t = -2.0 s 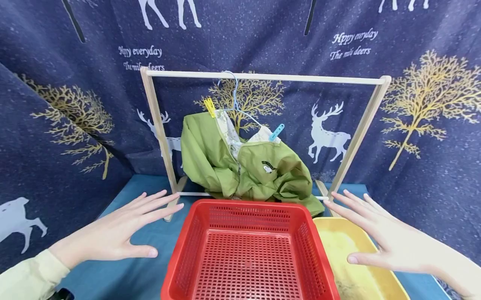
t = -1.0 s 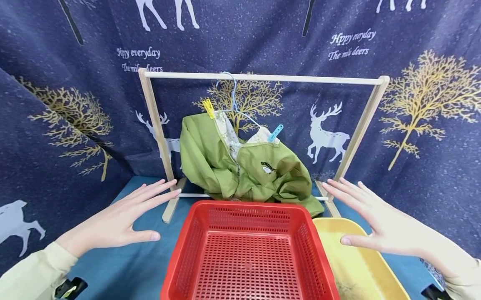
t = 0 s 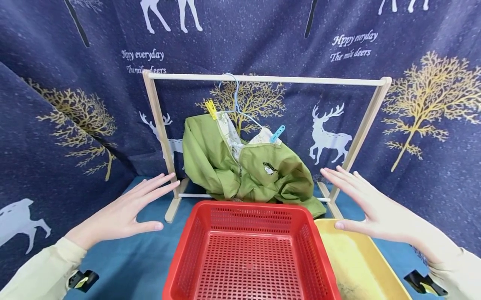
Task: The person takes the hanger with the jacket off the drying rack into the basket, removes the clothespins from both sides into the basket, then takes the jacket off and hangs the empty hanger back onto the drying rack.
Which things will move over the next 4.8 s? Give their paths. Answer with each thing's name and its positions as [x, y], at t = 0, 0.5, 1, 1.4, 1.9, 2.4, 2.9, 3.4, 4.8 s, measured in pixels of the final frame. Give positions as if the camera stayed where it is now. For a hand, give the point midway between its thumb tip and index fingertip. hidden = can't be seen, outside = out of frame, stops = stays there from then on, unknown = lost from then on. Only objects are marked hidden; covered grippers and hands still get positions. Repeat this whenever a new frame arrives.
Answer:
left hand: [168, 205] [167, 199] [169, 191] [167, 184] [166, 176] [162, 169] [161, 164] [158, 159] [152, 141]
right hand: [331, 200] [329, 190] [329, 182] [327, 178] [324, 169] [323, 162] [322, 156] [320, 150] unknown

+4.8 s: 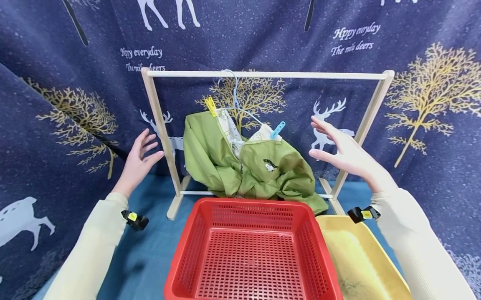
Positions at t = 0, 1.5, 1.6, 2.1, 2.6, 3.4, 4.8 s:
left hand: [152, 139] [161, 143] stops

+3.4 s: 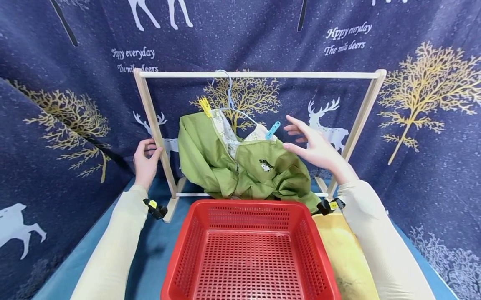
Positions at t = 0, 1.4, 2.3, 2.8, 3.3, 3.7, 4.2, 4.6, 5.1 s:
right hand: [285, 129] [279, 141] [277, 144] [277, 144] [278, 144] [280, 143] [283, 140] [284, 138] [287, 134]

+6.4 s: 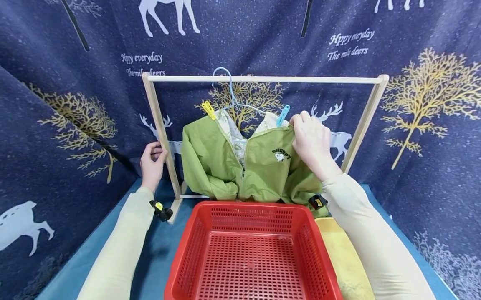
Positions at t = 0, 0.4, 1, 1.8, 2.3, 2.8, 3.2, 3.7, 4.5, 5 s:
green jacket: [250, 163] [251, 161] [254, 158] [256, 153] [259, 150] [263, 147] [267, 146] [263, 139] [253, 143] [257, 149]
light blue wire hanger: [234, 103] [235, 102] [236, 96] [237, 87] [238, 79] [240, 70] [241, 70] [238, 52] [239, 51] [259, 55]
yellow clothespin: [209, 110] [211, 110] [211, 107] [212, 101] [213, 95] [214, 89] [213, 91] [204, 76] [202, 74] [216, 79]
blue clothespin: [283, 116] [285, 112] [287, 104] [291, 94] [294, 83] [299, 72] [304, 69] [307, 51] [302, 59] [323, 66]
right hand: [299, 126] [301, 122] [304, 113] [308, 102] [315, 92] [321, 79] [328, 75] [329, 56] [318, 65] [335, 72]

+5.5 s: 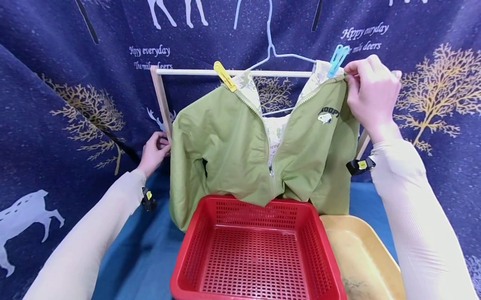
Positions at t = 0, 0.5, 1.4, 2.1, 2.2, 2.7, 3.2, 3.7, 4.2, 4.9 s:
green jacket: [265, 146] [261, 140] [259, 181] [258, 203] [256, 206] [255, 218] [254, 221] [255, 223] stops
light blue wire hanger: [271, 50] [260, 34] [263, 99] [263, 133] [260, 139] [254, 157] [252, 163] [249, 165] [249, 170] [249, 173]
yellow clothespin: [225, 76] [211, 66] [211, 131] [219, 156] [218, 161] [219, 173] [218, 175] [217, 178] [218, 182] [218, 182]
blue clothespin: [338, 61] [330, 43] [334, 103] [318, 141] [314, 147] [301, 167] [299, 174] [296, 177] [295, 181] [293, 186]
right hand: [350, 67] [344, 52] [346, 112] [327, 150] [324, 157] [311, 177] [308, 184] [306, 187] [306, 191] [304, 196]

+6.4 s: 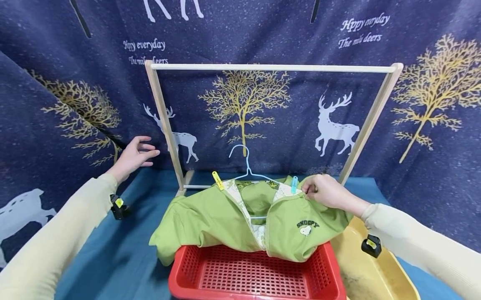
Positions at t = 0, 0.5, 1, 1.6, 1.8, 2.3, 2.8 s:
left hand: [152, 143] [156, 146] [161, 158] [173, 172] [176, 175] [181, 186] [184, 192]

